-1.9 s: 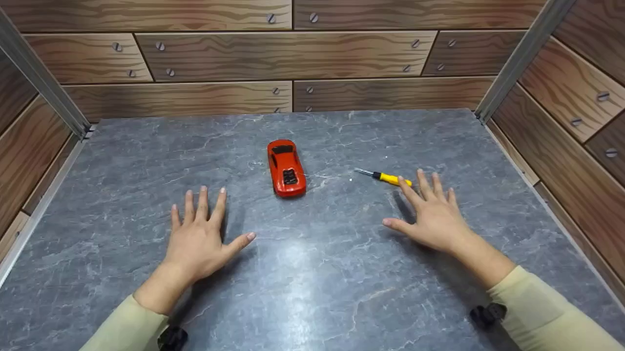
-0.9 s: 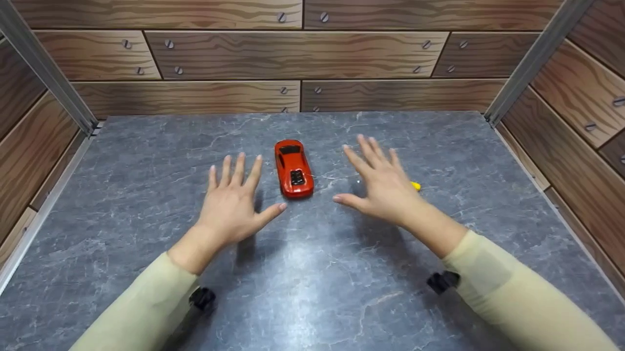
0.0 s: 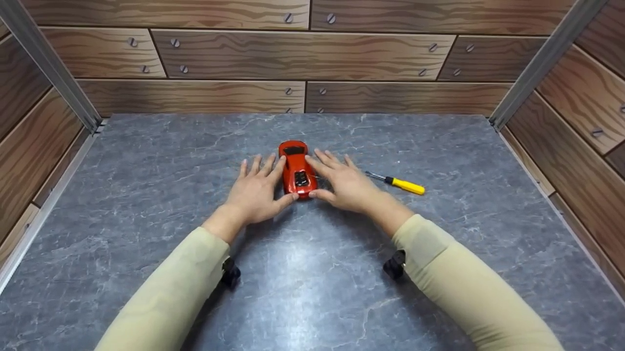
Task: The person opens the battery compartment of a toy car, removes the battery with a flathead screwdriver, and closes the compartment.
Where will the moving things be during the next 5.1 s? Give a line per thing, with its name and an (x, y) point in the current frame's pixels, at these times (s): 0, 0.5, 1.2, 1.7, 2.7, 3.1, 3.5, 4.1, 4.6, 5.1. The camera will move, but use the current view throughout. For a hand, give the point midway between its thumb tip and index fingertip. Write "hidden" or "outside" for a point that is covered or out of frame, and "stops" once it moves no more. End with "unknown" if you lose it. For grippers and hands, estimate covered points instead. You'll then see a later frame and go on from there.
red toy car: (298, 170) (298, 169) (300, 182) (303, 194) (309, 216) (311, 221) stops
left hand: (301, 180) (304, 184) (308, 196) (310, 208) (315, 232) (316, 238) (316, 242) (311, 226) (308, 214) (307, 216)
right hand: (317, 180) (315, 185) (319, 198) (322, 210) (328, 234) (329, 240) stops

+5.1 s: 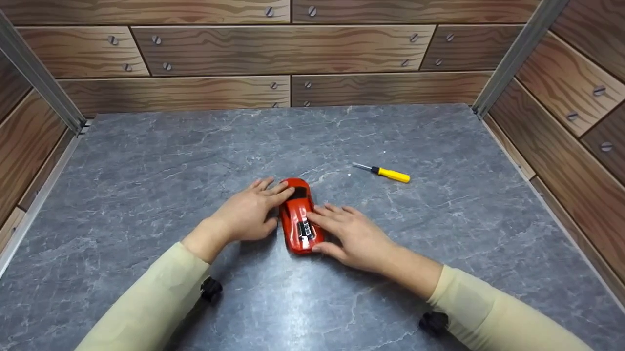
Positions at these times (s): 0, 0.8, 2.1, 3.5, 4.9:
red toy car: (301, 215) (305, 217) (304, 220) (304, 220) (310, 195)
left hand: (296, 207) (287, 228) (288, 220) (288, 221) (286, 188)
right hand: (318, 233) (346, 216) (344, 229) (342, 230) (358, 200)

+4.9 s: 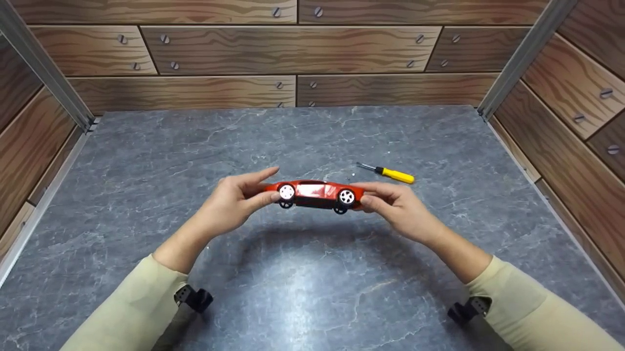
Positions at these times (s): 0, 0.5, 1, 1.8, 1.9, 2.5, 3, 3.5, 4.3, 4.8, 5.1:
red toy car: (314, 194) (318, 188) (318, 179) (318, 176) (317, 176) (313, 189) (312, 201) (312, 204) stops
black battery cover: hidden hidden (317, 182) (318, 177) (317, 177) (314, 189) (313, 199) stops
left hand: (291, 186) (290, 178) (289, 170) (286, 166) (285, 166) (287, 181) (290, 193) (291, 196) (282, 192) (286, 201) (290, 209)
right hand: (362, 199) (364, 188) (367, 177) (367, 171) (368, 170) (361, 184) (356, 197) (355, 201) (353, 207) (359, 200) (358, 205)

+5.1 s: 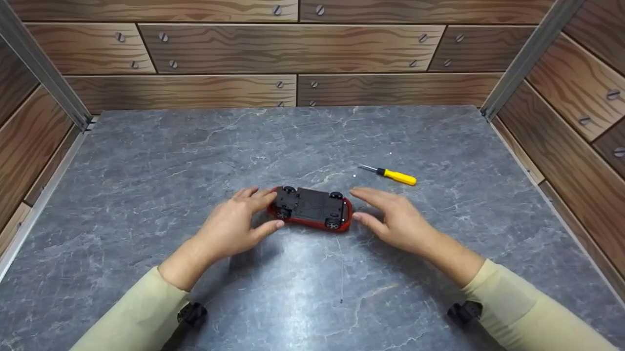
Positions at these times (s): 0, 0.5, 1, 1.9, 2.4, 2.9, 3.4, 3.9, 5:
left hand: (290, 211) (295, 223) (296, 222) (308, 204) (314, 200) (315, 200) (308, 202) (308, 211) (309, 212)
right hand: (360, 208) (354, 225) (355, 237) (345, 262) unknown

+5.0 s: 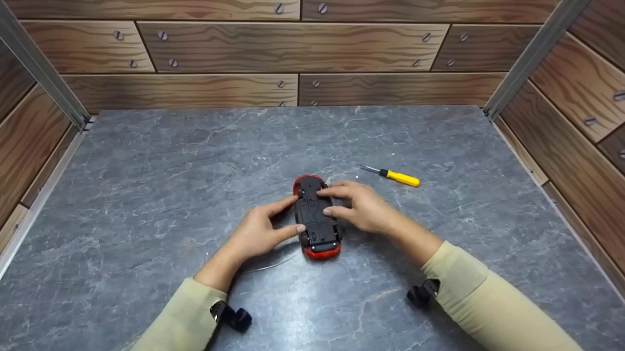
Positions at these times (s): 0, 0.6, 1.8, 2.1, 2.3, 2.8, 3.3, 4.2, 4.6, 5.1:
black battery cover: (316, 213) (316, 213) (317, 212) (316, 212) (316, 212) (316, 210) (316, 209) (333, 187) (346, 174) (351, 172)
right hand: (329, 206) (329, 207) (330, 208) (330, 208) (330, 208) (331, 207) (333, 204) (354, 188) (368, 182) (371, 181)

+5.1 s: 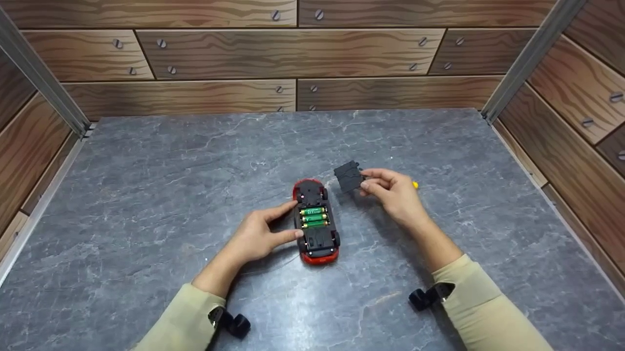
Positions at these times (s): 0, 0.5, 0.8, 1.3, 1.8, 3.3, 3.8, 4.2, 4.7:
right hand: (369, 185) (370, 184) (370, 186) (366, 188) (364, 190) (398, 168) (402, 175) (400, 180) (399, 183)

